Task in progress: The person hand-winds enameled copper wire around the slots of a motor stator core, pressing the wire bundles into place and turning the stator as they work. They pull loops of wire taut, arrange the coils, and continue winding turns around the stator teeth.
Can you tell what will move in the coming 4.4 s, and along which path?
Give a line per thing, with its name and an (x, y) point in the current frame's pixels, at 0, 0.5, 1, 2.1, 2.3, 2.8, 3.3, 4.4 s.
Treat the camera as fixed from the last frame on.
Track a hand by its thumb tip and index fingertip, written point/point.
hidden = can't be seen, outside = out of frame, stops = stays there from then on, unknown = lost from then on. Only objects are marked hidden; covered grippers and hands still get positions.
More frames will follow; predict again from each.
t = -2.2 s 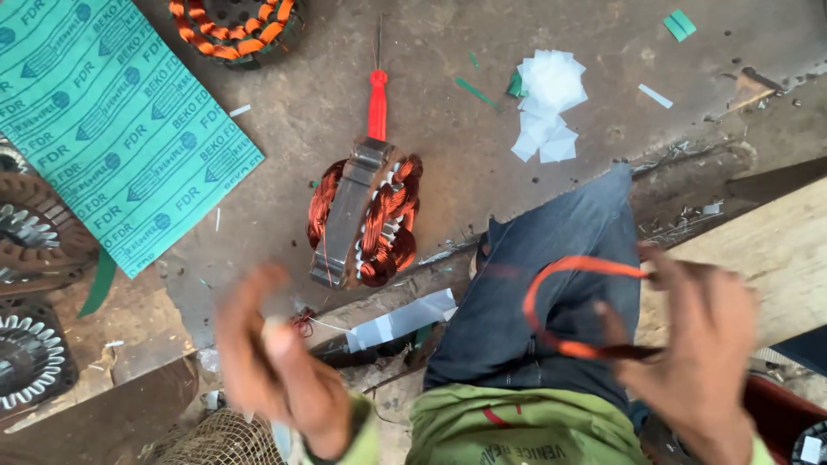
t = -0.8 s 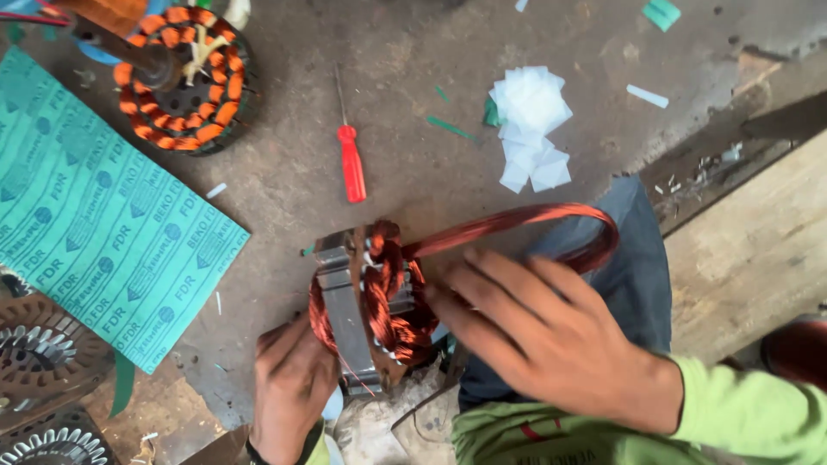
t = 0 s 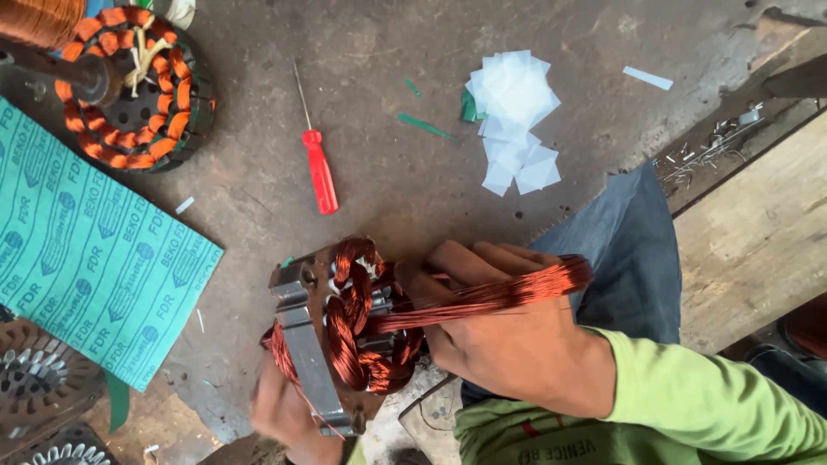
motor stator with copper windings: (339, 333) (337, 333) (342, 331) (299, 328) (294, 323) (333, 288) hidden (339, 333)
copper wire coil loop: (485, 294) (481, 302) (497, 282) (443, 302) (447, 301) (450, 288) hidden (500, 267)
white insulation paper piece: (538, 174) (538, 174) (538, 174) (512, 201) (524, 221) (533, 225) hidden hidden
left hand: (312, 337)/(293, 323) (317, 340)/(306, 324) (325, 339)/(309, 337) (364, 373)/(294, 335) (357, 369)/(294, 333) (333, 280)/(275, 248) unknown
right hand: (433, 323)/(408, 273) (423, 309)/(397, 284) (427, 312)/(398, 287) (544, 251)/(522, 210) (557, 247)/(526, 228) (590, 234)/(549, 217) (527, 391)/(490, 384) (402, 314)/(386, 300)

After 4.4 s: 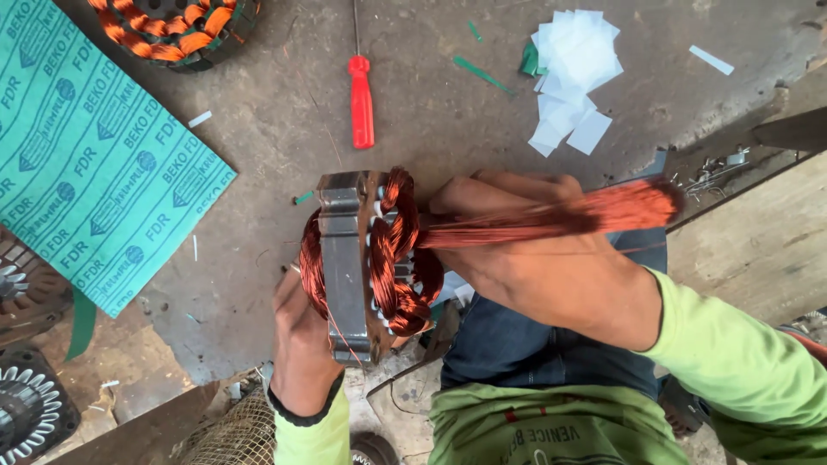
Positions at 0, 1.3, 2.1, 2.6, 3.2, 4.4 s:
motor stator with copper windings: (368, 265) (365, 274) (369, 285) (360, 280) (378, 259) (362, 261)
copper wire coil loop: (549, 220) (555, 245) (552, 202) (536, 223) (549, 260) (467, 295)
left hand: (368, 297)/(357, 260) (363, 296)/(349, 262) (361, 303)/(350, 278) (351, 293)/(340, 267) (415, 335)/(270, 286) (318, 295)/(331, 264)
right hand: (443, 252)/(433, 232) (466, 252)/(436, 231) (452, 248)/(442, 224) (465, 243)/(448, 227) (506, 313)/(484, 312) (478, 275)/(450, 241)

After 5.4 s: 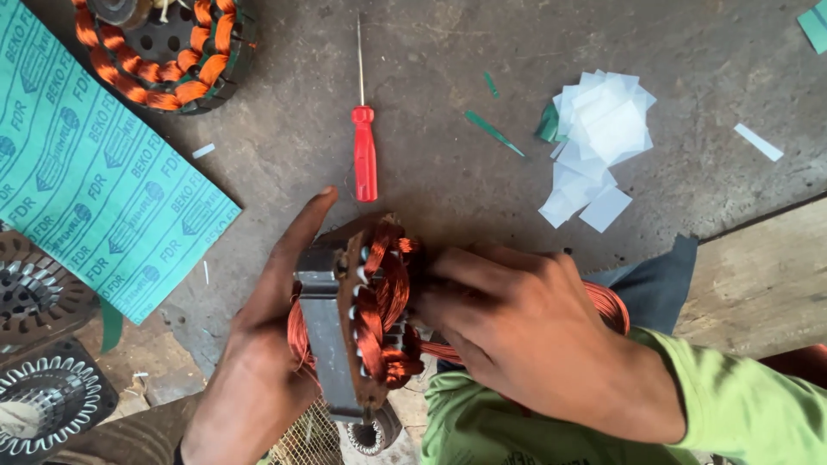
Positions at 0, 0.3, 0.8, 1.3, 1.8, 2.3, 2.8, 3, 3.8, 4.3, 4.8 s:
motor stator with copper windings: (351, 316) (355, 312) (360, 306) (385, 273) (367, 295) (342, 321) (338, 315) (341, 312) (349, 313) (351, 316) (358, 308)
copper wire coil loop: (601, 310) (615, 309) (477, 338) (522, 354) (527, 344) (455, 355) (433, 342) (435, 344) (456, 328) (461, 328) (456, 321)
white insulation paper piece: (605, 208) (605, 208) (605, 208) (632, 231) (634, 259) (413, 308) hidden hidden hidden hidden hidden
left hand: (366, 345)/(370, 273) (367, 335)/(359, 292) (390, 378)/(381, 345) (363, 383)/(344, 310) (381, 359)/(380, 297) (359, 411)/(359, 311) (347, 422)/(352, 323) (347, 418)/(356, 320) (351, 424)/(362, 303) (348, 430)/(359, 299) (369, 406)/(365, 314)
right hand: (455, 327)/(432, 308) (445, 308)/(421, 286) (499, 305)/(468, 289) (667, 274)/(615, 246) (704, 284)/(639, 253) (438, 325)/(423, 311) (420, 305)/(403, 294) (419, 303)/(404, 293) (430, 301)/(422, 295) (438, 305)/(419, 295) (444, 303)/(424, 294)

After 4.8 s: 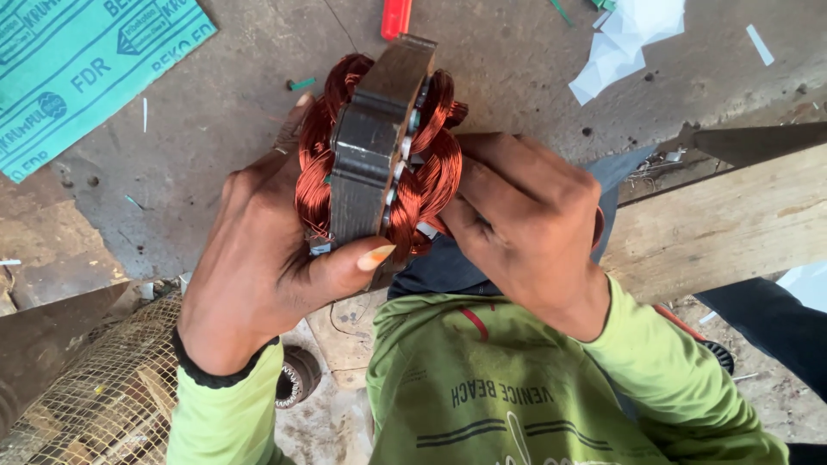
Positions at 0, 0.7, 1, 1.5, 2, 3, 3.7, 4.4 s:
motor stator with copper windings: (377, 155) (385, 158) (381, 158) (375, 157) (376, 163) (361, 180) (402, 180) (394, 170)
copper wire coil loop: (446, 227) (610, 229) (457, 235) (479, 233) (570, 239) (543, 211) (579, 198) (564, 195)
red-handled screwdriver: (395, 18) (395, 18) (395, 18) (395, 18) (395, 18) (395, 18) outside outside
left hand: (397, 248)/(384, 164) (401, 257)/(381, 132) (397, 262)/(379, 137) (393, 267)/(384, 161) (392, 272)/(355, 209) (312, 254)/(207, 179) (425, 162)/outside (412, 143)/outside
right hand: (457, 184)/(446, 162) (438, 190)/(441, 160) (458, 186)/(446, 167) (459, 154)/(473, 135) (447, 161)/(500, 74) (675, 225)/(653, 267) (653, 242)/(631, 262) (700, 206)/(686, 253)

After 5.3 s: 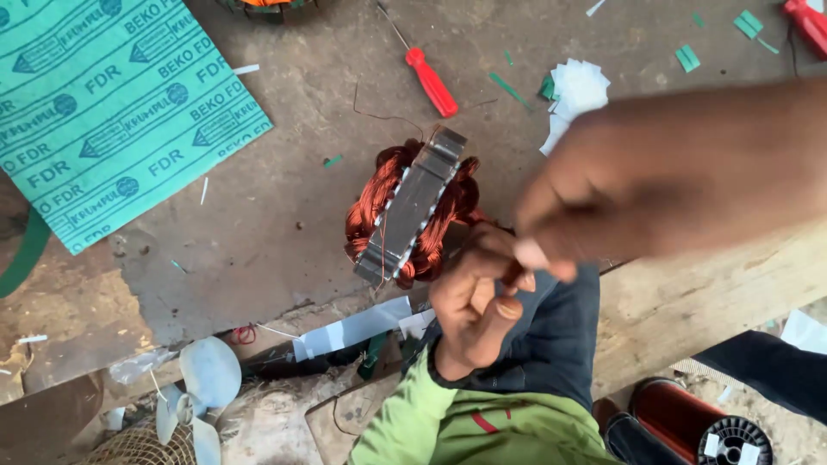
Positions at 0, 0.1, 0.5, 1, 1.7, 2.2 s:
motor stator with copper windings: (411, 209) (411, 209) (411, 209) (411, 209) (411, 209) (405, 234)
copper wire coil loop: (485, 225) (548, 234) (514, 222) (472, 207) hidden hidden
left hand: (526, 307)/(525, 278) (503, 287)/(516, 265) (469, 270)/(493, 230) (514, 392)/(416, 346) (334, 245)/(345, 228) (398, 277)/(421, 247)
right hand: (549, 267)/(578, 279) (516, 228)/(545, 228) (498, 249)/(445, 171) (484, 245)/(449, 112) (517, 196)/(444, 112) (485, 182)/(441, 149)

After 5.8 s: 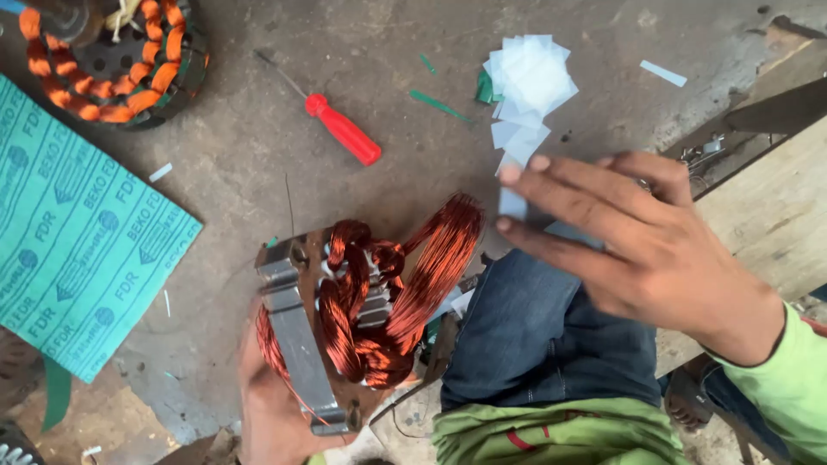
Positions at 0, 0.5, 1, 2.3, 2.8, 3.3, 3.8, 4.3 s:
motor stator with copper windings: (331, 323) (335, 325) (328, 326) (340, 331) (347, 331) (336, 315) (335, 303) (354, 310)
copper wire coil loop: (437, 265) (451, 281) (444, 282) (443, 287) (444, 235) (429, 332) (440, 373) (433, 367)
white insulation paper piece: (513, 201) (523, 246) hidden hidden hidden hidden hidden hidden
left hand: outside/(353, 441) (348, 369)/(329, 309) (355, 369)/(327, 301) (342, 351)/(336, 302) (322, 380)/(342, 328) (311, 344)/(323, 352) (301, 330)/(317, 311) (341, 332)/(356, 295)
right hand: (547, 256)/(502, 228) (547, 243)/(520, 236) (453, 328)/(427, 308) (455, 331)/(446, 313) (357, 439)/(359, 389) (427, 297)/(415, 222) (411, 307)/(437, 291) (445, 324)/(444, 307)

